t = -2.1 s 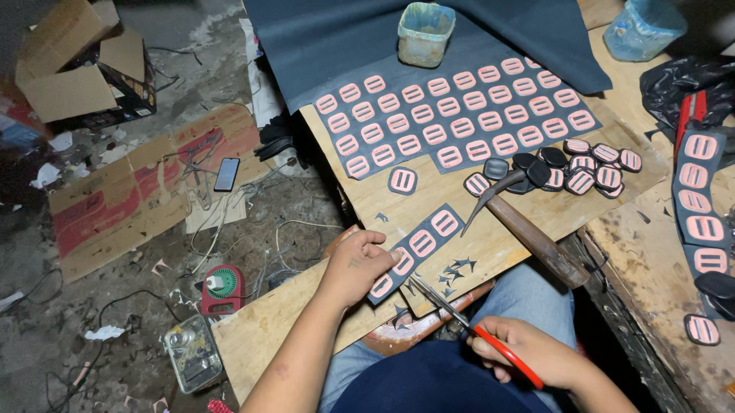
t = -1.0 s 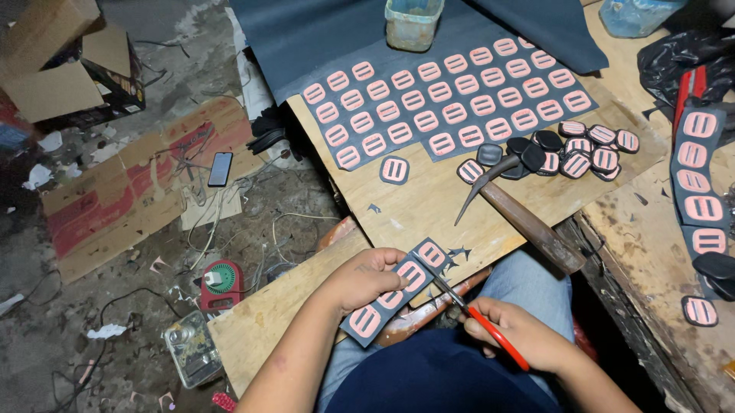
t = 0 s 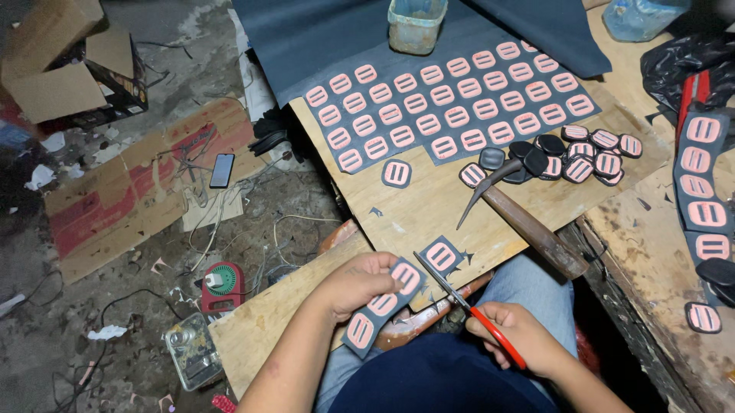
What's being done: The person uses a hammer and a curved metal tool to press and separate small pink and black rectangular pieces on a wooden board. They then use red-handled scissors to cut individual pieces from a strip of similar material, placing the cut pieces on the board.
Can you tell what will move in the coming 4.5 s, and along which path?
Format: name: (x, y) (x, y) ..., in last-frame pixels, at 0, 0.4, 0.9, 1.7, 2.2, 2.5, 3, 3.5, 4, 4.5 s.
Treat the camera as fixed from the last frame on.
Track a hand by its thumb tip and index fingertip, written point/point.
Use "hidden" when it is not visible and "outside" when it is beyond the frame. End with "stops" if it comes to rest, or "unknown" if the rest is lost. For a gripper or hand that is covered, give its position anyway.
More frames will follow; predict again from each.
red-handled scissors: (471, 310) (462, 314) (471, 322) (458, 308) (463, 310) (468, 314) (470, 310) (456, 300) (467, 309) (459, 308)
dark strip with pink buckles: (384, 303) (387, 123) (394, 116) stops
pink buckle piece on dark backing: (441, 256) (441, 256) (429, 270) (413, 274) (415, 278) (409, 282) (411, 269) (409, 278) (401, 282) (411, 288)
left hand: (400, 281)/(411, 271) (364, 127)/(367, 130) (422, 269)/(403, 259) (411, 273)/(412, 260) (414, 277)/(409, 258) (409, 281)/(400, 254) (408, 266)/(406, 257) (416, 273)/(423, 267) (411, 282)/(415, 279) (422, 287)/(420, 275)
right hand: (469, 322)/(478, 336) (460, 325)/(473, 339) (467, 348)/(492, 345) (453, 325)/(443, 314) (463, 323)/(446, 319) (468, 333)/(457, 329) (466, 325)/(458, 326) (451, 314)/(442, 311) (467, 327)/(465, 329) (456, 326)/(445, 316)

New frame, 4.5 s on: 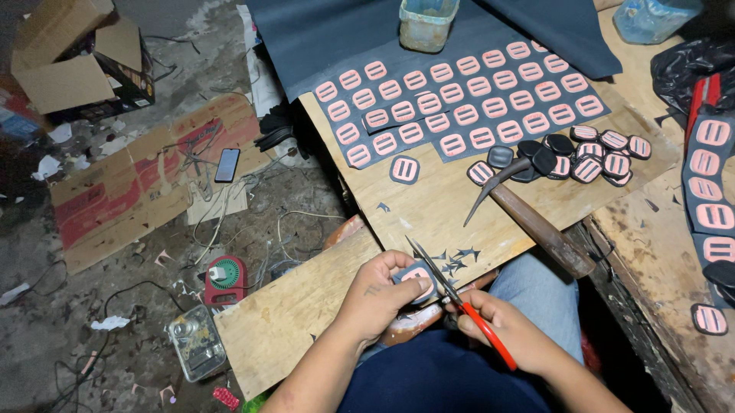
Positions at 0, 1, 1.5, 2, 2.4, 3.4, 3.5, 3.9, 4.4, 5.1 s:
red-handled scissors: (462, 304) (469, 305) (470, 282) (465, 302) (461, 303) (473, 309) (475, 309) (496, 291) (486, 296) (515, 280)
pink buckle piece on dark backing: (416, 282) (412, 285) (437, 307) (416, 274) (418, 277) (416, 285) (417, 285) (421, 257) (417, 183) (417, 183)
left hand: (426, 281)/(424, 270) (422, 293)/(423, 278) (445, 319)/(446, 301) (422, 281)/(429, 273) (424, 283)/(431, 272) (419, 291)/(432, 283) (420, 292)/(434, 286) (426, 260)/(426, 241) (466, 265)/(468, 269) (445, 287)/(451, 265)
right hand: (458, 322)/(447, 312) (463, 326)/(463, 317) (456, 312)/(462, 288) (455, 322)/(449, 304) (454, 320)/(443, 304) (471, 330)/(468, 326) (474, 333)/(475, 329) (491, 307)/(487, 310) (517, 302)/(464, 318) (538, 289)/(491, 297)

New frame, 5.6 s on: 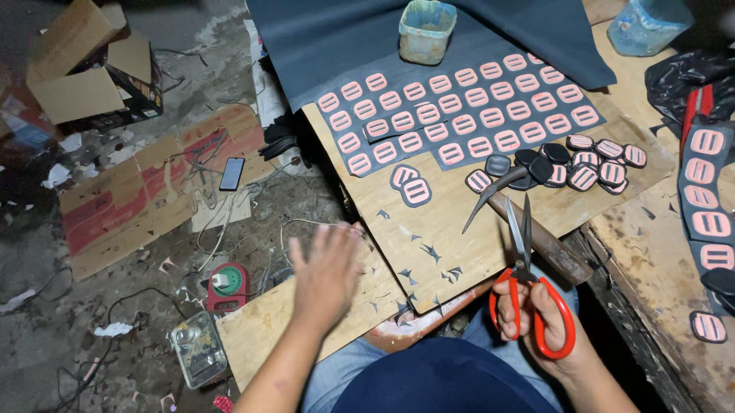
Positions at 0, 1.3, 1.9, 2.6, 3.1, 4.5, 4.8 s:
red-handled scissors: (524, 273) (509, 266) (493, 280) (494, 279) (492, 279) (596, 218) (704, 213)
left hand: (357, 269)/(351, 241) (449, 323)/(452, 287) (438, 300)/(441, 270) (439, 311)/(433, 301) (439, 317)/(437, 301) (363, 260)/(350, 240) (363, 263)/(349, 241)
right hand: (543, 287)/(499, 290) (513, 282)/(485, 278) (489, 292)/(475, 286) (486, 290)/(477, 285) (484, 289)/(477, 284) (586, 241)/(618, 227) (677, 229)/(730, 224)

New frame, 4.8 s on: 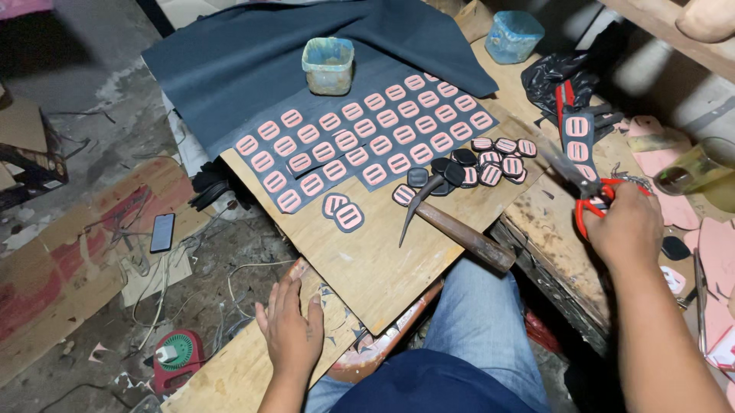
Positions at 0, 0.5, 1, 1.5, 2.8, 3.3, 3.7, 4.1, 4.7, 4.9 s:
red-handled scissors: (590, 189) (606, 175) (469, 241) (430, 300) (409, 321) (408, 322) (405, 324) (400, 326) (421, 381) (428, 398)
dark strip with pink buckles: (579, 158) (582, 154) (432, 217) (393, 248) (389, 264) stops
pink buckle piece on dark backing: hidden hidden hidden hidden hidden (355, 302) (364, 311) (336, 297) (358, 294) (356, 299)
left hand: (315, 302)/(297, 282) (316, 302)/(297, 281) (402, 294)/(412, 281) (365, 280)/(364, 268) (358, 293)/(357, 287) (358, 300)/(356, 287) (365, 309)/(364, 295) (335, 297)/(333, 291) (353, 290)/(357, 291) (352, 296)/(362, 291)
right hand: (575, 207)/(610, 195) (603, 181)/(631, 176) (483, 258)/(495, 234) (424, 332)/(424, 310) (410, 332)/(417, 344) (407, 335)/(407, 343) (403, 336)/(399, 340) (398, 351)/(409, 342) outside/(446, 390) outside/(451, 412)

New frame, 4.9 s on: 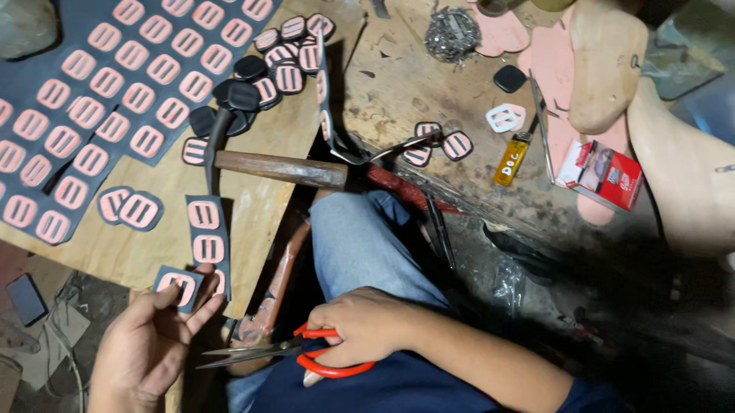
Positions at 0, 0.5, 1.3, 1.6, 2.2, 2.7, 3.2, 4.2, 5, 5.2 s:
red-handled scissors: (292, 346) (300, 339) (236, 331) (248, 319) (236, 323) (265, 315) (255, 323) (260, 313) (260, 307) (259, 307)
pink buckle piece on dark backing: (178, 288) (178, 285) (172, 330) (176, 336) (180, 333) (187, 339) (186, 342) (187, 333) (193, 327) (191, 329)
left hand: (170, 288)/(184, 275) (172, 287)/(184, 281) (155, 335)/(158, 328) (159, 340)/(165, 332) (158, 337)/(171, 331) (173, 342)/(177, 335) (179, 347)/(186, 334) (179, 338)/(189, 327) (171, 329)/(183, 317) (171, 330)/(182, 314)
right hand: (313, 383)/(328, 342) (320, 376)/(333, 345) (250, 374)/(250, 333) (247, 350)/(251, 332) (236, 346)/(235, 336) (269, 333)/(275, 330) (258, 346)/(255, 336) (264, 333)/(264, 328) (263, 329)/(263, 321) (262, 325)/(262, 320)

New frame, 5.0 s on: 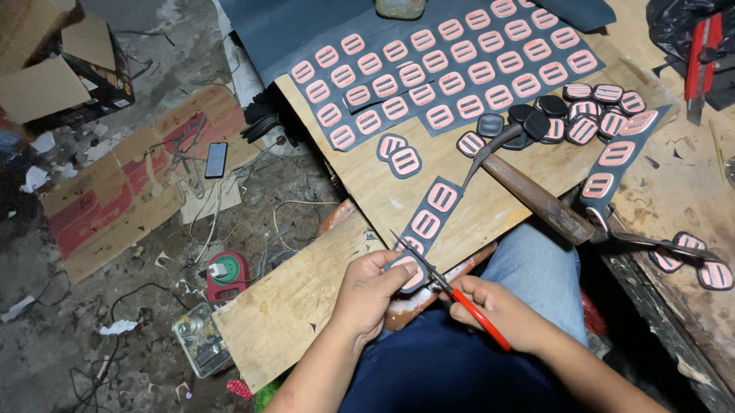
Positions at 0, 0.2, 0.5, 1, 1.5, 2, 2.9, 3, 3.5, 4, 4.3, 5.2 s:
red-handled scissors: (450, 290) (452, 290) (458, 292) (454, 298) (455, 294) (458, 293) (480, 266) (480, 264) (481, 294) (459, 304) (450, 296) (454, 293)
dark strip with pink buckles: (426, 225) (426, 225) (426, 225) (426, 225) (426, 225) (426, 225) (426, 225) (426, 225) (414, 234) (398, 237) (413, 245) (430, 227)
pink buckle piece on dark backing: (408, 272) (406, 272) (400, 272) (394, 266) (405, 268) (404, 269) (412, 221) (417, 178) (414, 165) stops
left hand: (411, 265)/(417, 262) (412, 266)/(418, 260) (406, 268)/(409, 257) (399, 265)/(392, 255) (408, 266)/(403, 257) (411, 270)/(414, 258) (414, 225)/(414, 210) (410, 195)/(400, 175) (409, 260)/(371, 234) (388, 260)/(383, 249) (400, 267)/(396, 257) (402, 264)/(396, 255)
right hand: (449, 309)/(441, 302) (452, 306)/(443, 301) (458, 308)/(451, 307) (454, 316)/(450, 315) (454, 309)/(445, 307) (456, 312)/(448, 307) (479, 282)/(470, 286) (481, 277)/(470, 282) (480, 309)/(473, 311) (458, 325)/(470, 327) (449, 318)/(462, 320) (454, 310)/(462, 317)

